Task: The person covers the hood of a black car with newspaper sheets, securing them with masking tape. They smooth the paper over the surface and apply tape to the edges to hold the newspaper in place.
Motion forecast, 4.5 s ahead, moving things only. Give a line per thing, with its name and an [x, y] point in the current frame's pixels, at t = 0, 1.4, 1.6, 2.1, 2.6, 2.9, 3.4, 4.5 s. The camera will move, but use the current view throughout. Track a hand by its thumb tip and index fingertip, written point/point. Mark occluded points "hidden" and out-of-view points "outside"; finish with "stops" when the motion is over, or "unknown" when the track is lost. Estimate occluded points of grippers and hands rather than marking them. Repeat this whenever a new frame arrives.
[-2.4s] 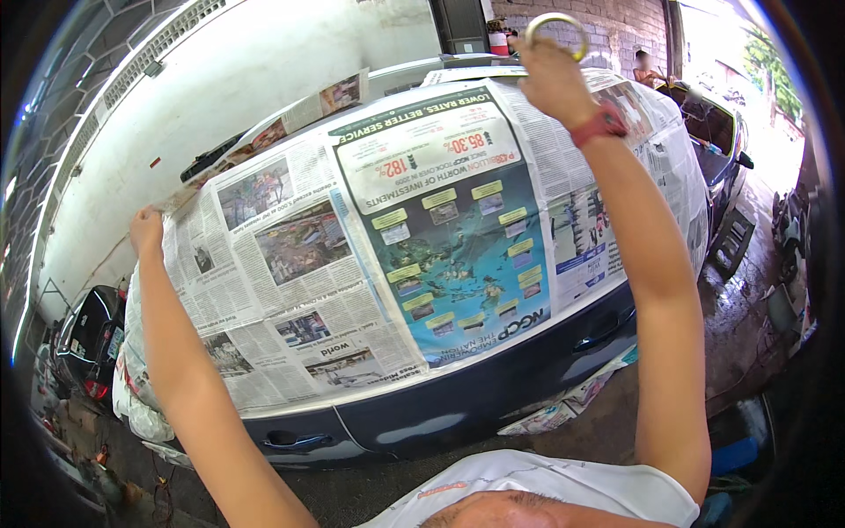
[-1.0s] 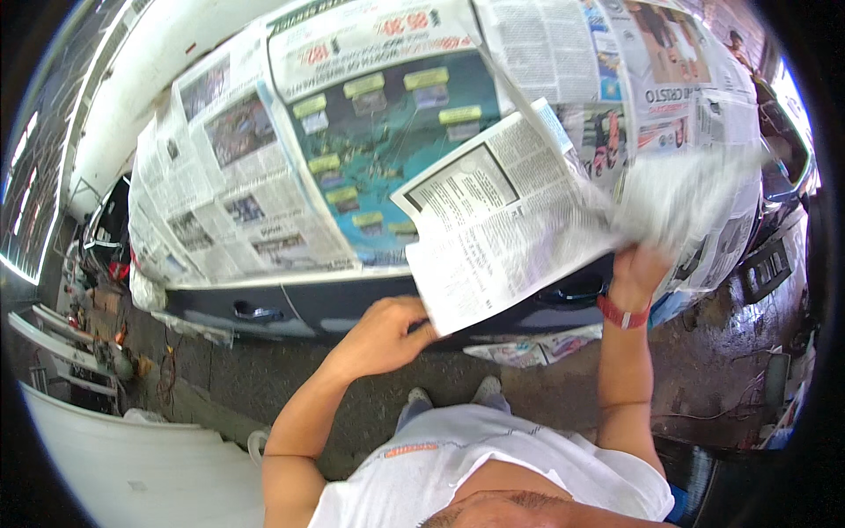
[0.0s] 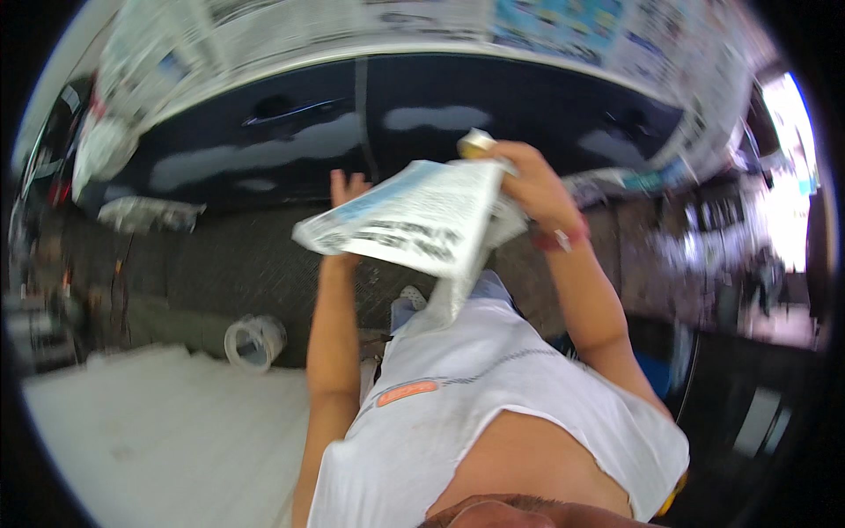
masking tape roll: [477, 144] [536, 242] [583, 227] [656, 204] [607, 232] [609, 237] hidden [686, 258]
black-and-white newspaper sheet: [420, 224] [490, 223] [515, 211] [548, 240] [501, 277] [505, 280] [578, 236] [684, 171]
left hand: [341, 194]/[340, 172] [499, 236]/[488, 221] [480, 229]/[460, 213] [433, 278]/[423, 268] [406, 337]/[388, 333] [401, 340]/[400, 334] [568, 212]/[574, 196] [703, 102]/[713, 95]
right hand: [478, 174]/[468, 168] [518, 261]/[521, 234] [568, 223]/[573, 223] [641, 196]/[641, 189] [598, 229]/[597, 227] [597, 235]/[599, 240] [614, 271]/[612, 275] [689, 245]/[685, 246]

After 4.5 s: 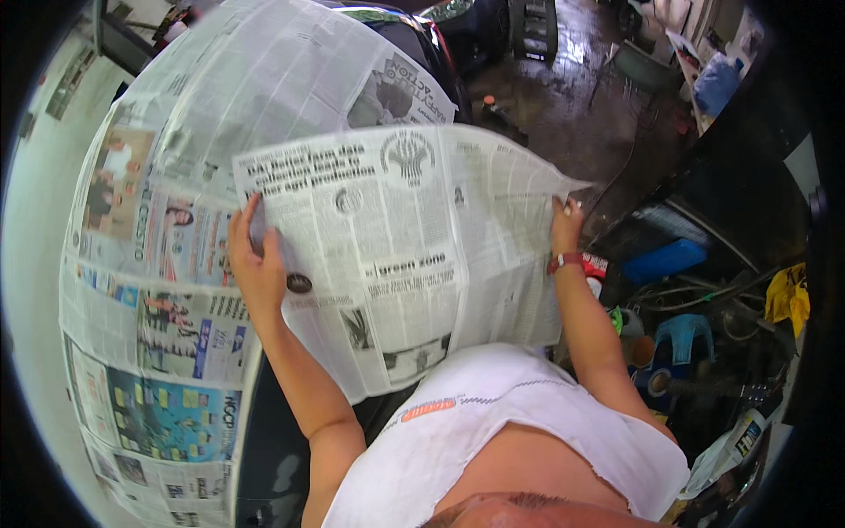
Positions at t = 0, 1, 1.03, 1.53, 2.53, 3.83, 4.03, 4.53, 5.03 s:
masking tape roll: [572, 206] [455, 44] [454, 42] [404, 12] outside [366, 6] [366, 6] [371, 4] [254, 16]
black-and-white newspaper sheet: [409, 251] [353, 44] [353, 42] [364, 7] [329, 18] [325, 35] [321, 40] [330, 21] [330, 21]
left hand: [268, 233]/[257, 197] outside outside outside outside [234, 12]/[215, 13] [228, 18]/[202, 28] [243, 14]/[236, 12] [212, 35]/[209, 38]
right hand: [554, 194]/[555, 197] [438, 39]/[443, 44] [438, 38]/[444, 43] [372, 34]/[373, 16] outside [350, 24]/[353, 8] [350, 24]/[352, 8] [363, 13]/[359, 1] [263, 22]/[241, 1]

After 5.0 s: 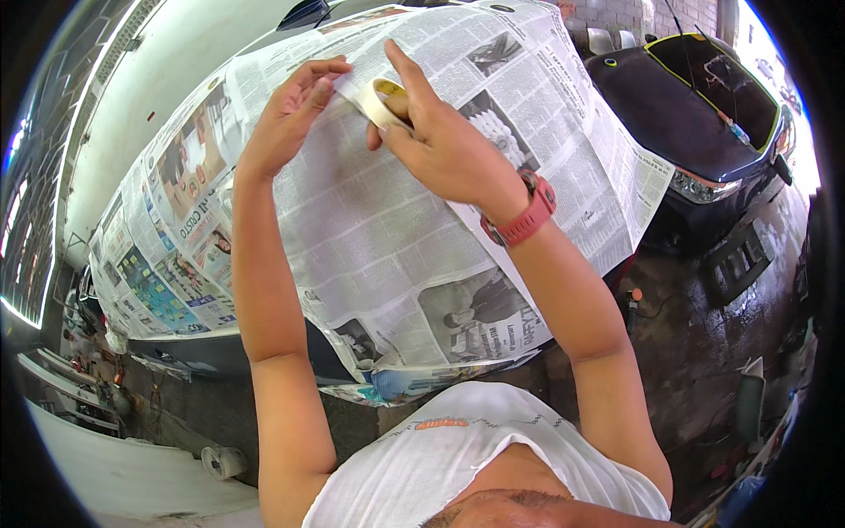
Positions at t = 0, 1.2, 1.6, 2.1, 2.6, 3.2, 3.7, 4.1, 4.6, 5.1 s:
masking tape roll: [391, 104] [464, 157] [502, 255] [487, 291] [602, 366] [542, 394] [533, 318] [526, 336] [550, 374] [596, 351]
left hand: [334, 80]/[345, 67] [346, 108]/[349, 80] [403, 167]/[405, 128] [448, 184]/[390, 126] [522, 298]/[504, 257] [513, 353]/[508, 354] [508, 266]/[501, 251] [518, 326]/[533, 300] [546, 369]/[547, 355] [546, 307]/[541, 307]
right hand: [390, 130]/[397, 52] [430, 177]/[413, 150] [492, 247]/[489, 235] [498, 258]/[484, 268] [597, 369]/[597, 351] [539, 390]/[534, 389] [532, 306]/[529, 315] [530, 310]/[525, 319] [549, 383]/[561, 349] [575, 366]/[588, 350]

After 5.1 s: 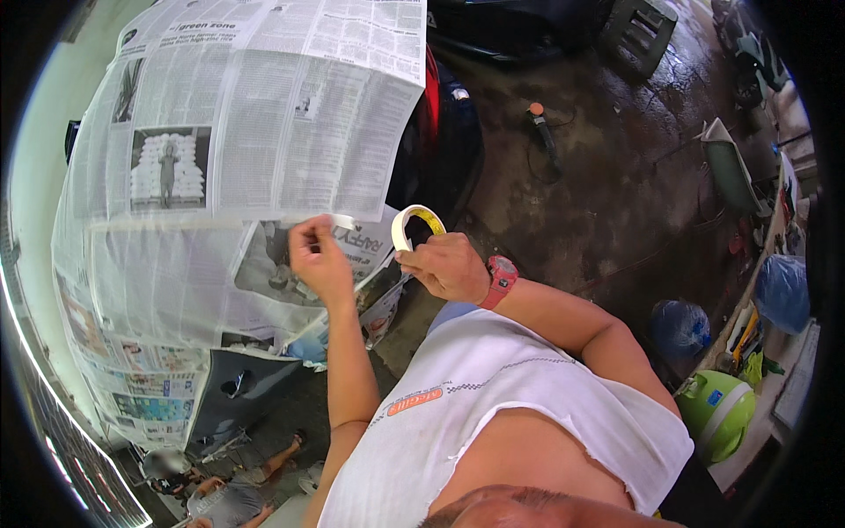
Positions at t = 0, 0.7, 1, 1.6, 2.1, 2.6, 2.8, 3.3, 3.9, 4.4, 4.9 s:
masking tape roll: [419, 231] [466, 42] outside outside [414, 29] [430, 36] [430, 31] hidden hidden hidden hidden
left hand: [337, 222]/[336, 222] [384, 177]/[359, 147] [370, 161]/[347, 146] [436, 56]/[410, 26] [437, 62]/[408, 30] [466, 83]/[439, 52] [430, 139]/[398, 124] [313, 400]/[292, 423] outside outside outside
right hand: [404, 261]/[402, 239] [452, 41]/[457, 50] outside/[429, 2] outside [402, 32]/[409, 38] [412, 23]/[412, 28] [417, 19]/[417, 24] [502, 85]/[508, 81] [464, 232]/[476, 225] [428, 295]/[436, 288] [434, 299]/[443, 295]

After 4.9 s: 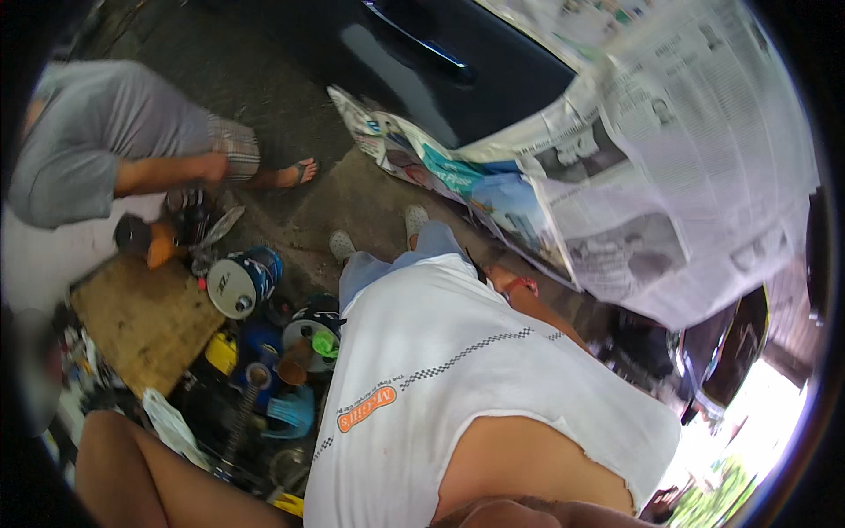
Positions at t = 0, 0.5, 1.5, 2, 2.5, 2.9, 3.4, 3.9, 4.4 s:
masking tape roll: hidden [454, 248] [561, 232] [564, 227] [571, 232] [555, 210] [513, 248] [535, 293] [533, 286]
left hand: [216, 425]/[195, 434] [377, 199]/[386, 158] [499, 183]/[504, 176] [515, 153]/[514, 145] [512, 145]/[501, 124] [512, 172]/[512, 157] [530, 209]/[525, 201] [545, 282]/[545, 272] [503, 260]/[510, 247]
right hand: [474, 259]/[475, 263] [436, 262]/[474, 228] [500, 197]/[520, 200] [523, 175]/[534, 186] [527, 181]/[540, 201] [516, 193]/[547, 187] [510, 248]/[507, 239] [528, 279]/[526, 281] [526, 257]/[527, 264]

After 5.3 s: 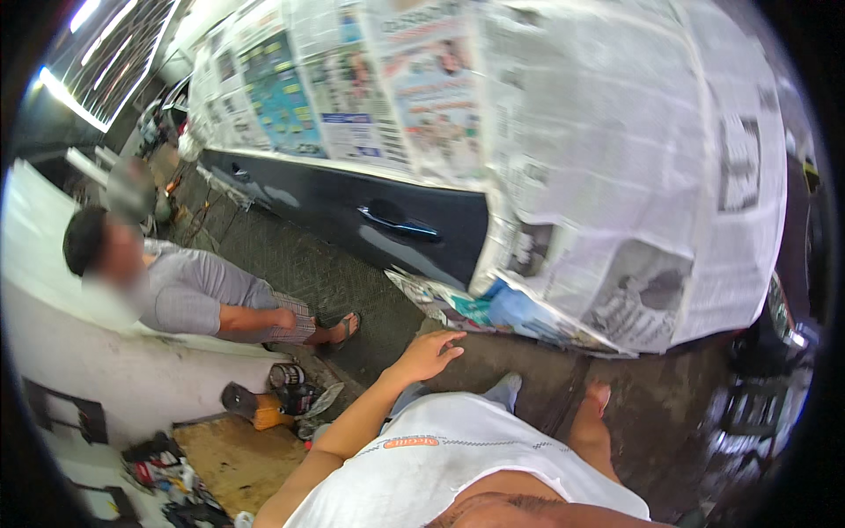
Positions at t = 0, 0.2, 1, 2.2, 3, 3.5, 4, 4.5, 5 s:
masking tape roll: [577, 393] [571, 395] hidden hidden hidden [293, 269] [268, 235] [356, 322] [432, 484]
newspaper sheet with color photos: hidden hidden hidden outside [309, 227] [277, 285] [250, 235] [289, 273] [370, 365]
left hand: [461, 350]/[465, 332] [403, 325]/[406, 307] [218, 81]/[216, 67] outside [286, 287]/[303, 291] [263, 259]/[271, 257] [247, 246]/[254, 242] [269, 295]/[275, 304] [364, 356]/[373, 368]
right hand: [598, 377]/[599, 384] [558, 388]/[562, 389] [475, 352]/[483, 360] [389, 369]/[394, 377] [318, 267]/[332, 259] [255, 274]/[280, 260] [250, 246]/[251, 226] [327, 317]/[332, 310] [426, 454]/[432, 461]

